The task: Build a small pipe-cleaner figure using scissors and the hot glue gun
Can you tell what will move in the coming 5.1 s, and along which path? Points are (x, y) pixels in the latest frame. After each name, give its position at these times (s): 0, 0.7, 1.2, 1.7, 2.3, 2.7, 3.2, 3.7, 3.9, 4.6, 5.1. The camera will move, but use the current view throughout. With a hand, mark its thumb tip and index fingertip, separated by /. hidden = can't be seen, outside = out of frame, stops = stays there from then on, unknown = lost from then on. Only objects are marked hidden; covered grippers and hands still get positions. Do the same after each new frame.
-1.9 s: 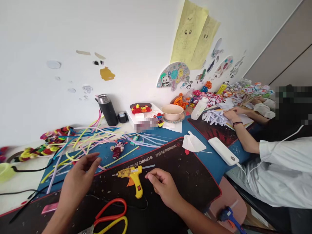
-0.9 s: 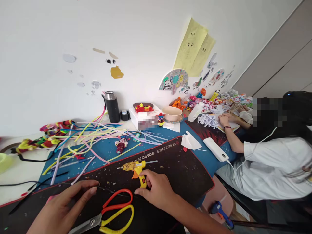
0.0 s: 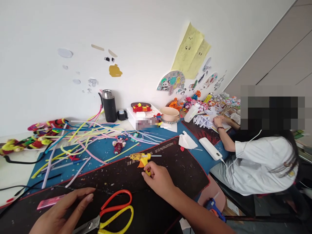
scissors with red and yellow handles: (106, 217) (106, 219) (98, 218) (85, 217) stops
left hand: (89, 199)/(91, 191) (97, 228)/(102, 211) unknown
right hand: (143, 174)/(144, 172) (146, 167)/(148, 172) (144, 171)/(144, 174) stops

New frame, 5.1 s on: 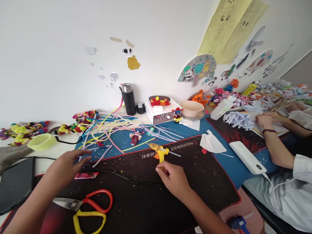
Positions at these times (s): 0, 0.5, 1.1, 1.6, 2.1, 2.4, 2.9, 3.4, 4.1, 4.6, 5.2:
scissors with red and yellow handles: (82, 206) (82, 206) (82, 206) (85, 209) (70, 202) stops
pink lighter: (86, 175) (86, 175) (86, 175) (86, 175) (86, 175) (85, 177) (92, 154) (99, 154) stops
left hand: (91, 154)/(92, 154) (96, 149)/(95, 153) (102, 176)/(100, 172) (105, 207)/(110, 203) (80, 178)/(84, 172) (85, 177)/(87, 176) (93, 154)/(91, 155) (103, 153)/(101, 150) (125, 172)/(125, 169) (119, 169)/(118, 170) (118, 155)/(118, 157)

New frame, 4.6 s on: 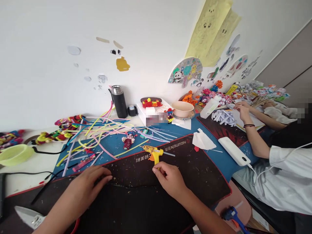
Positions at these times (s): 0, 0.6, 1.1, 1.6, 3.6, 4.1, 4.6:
left hand: (111, 177)/(111, 178) (110, 162)/(110, 164) (123, 172)/(119, 176) (115, 162)/(116, 162) (111, 162)/(111, 163) (113, 162)/(113, 163) unknown

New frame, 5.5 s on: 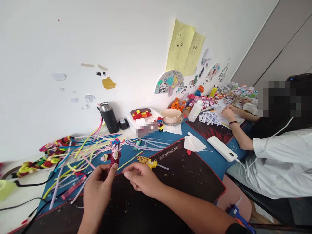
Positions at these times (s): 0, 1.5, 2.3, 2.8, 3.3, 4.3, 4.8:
left hand: (119, 162)/(114, 170) (119, 166)/(115, 170) (118, 167)/(116, 172) (115, 167)/(112, 170) (113, 166)/(112, 171) stops
right hand: (123, 173)/(123, 175) (118, 162)/(124, 168) (119, 163)/(126, 169) (120, 166)/(125, 170) (120, 167)/(127, 171) stops

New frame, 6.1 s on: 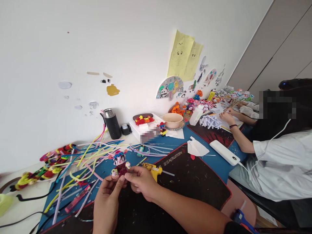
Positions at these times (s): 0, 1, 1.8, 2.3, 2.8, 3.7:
left hand: (124, 175)/(119, 176) (122, 175)/(115, 174) (118, 174)/(112, 176) (118, 174)/(113, 176) (118, 174)/(113, 176) (122, 174)/(112, 175)

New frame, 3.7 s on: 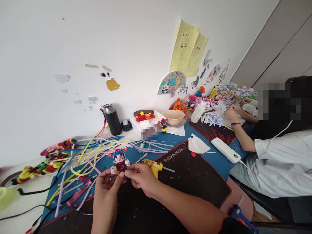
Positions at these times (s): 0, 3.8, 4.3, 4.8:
maroon pipe-cleaner doll: (120, 163) (111, 169) stops
black pipe cleaner: hidden outside outside (113, 214)
small red pipe-cleaner piece: (29, 231) hidden hidden (115, 181)
right hand: (123, 172)/(125, 173) (108, 209)/(115, 212) (115, 205)/(119, 210) (114, 186)/(115, 183)

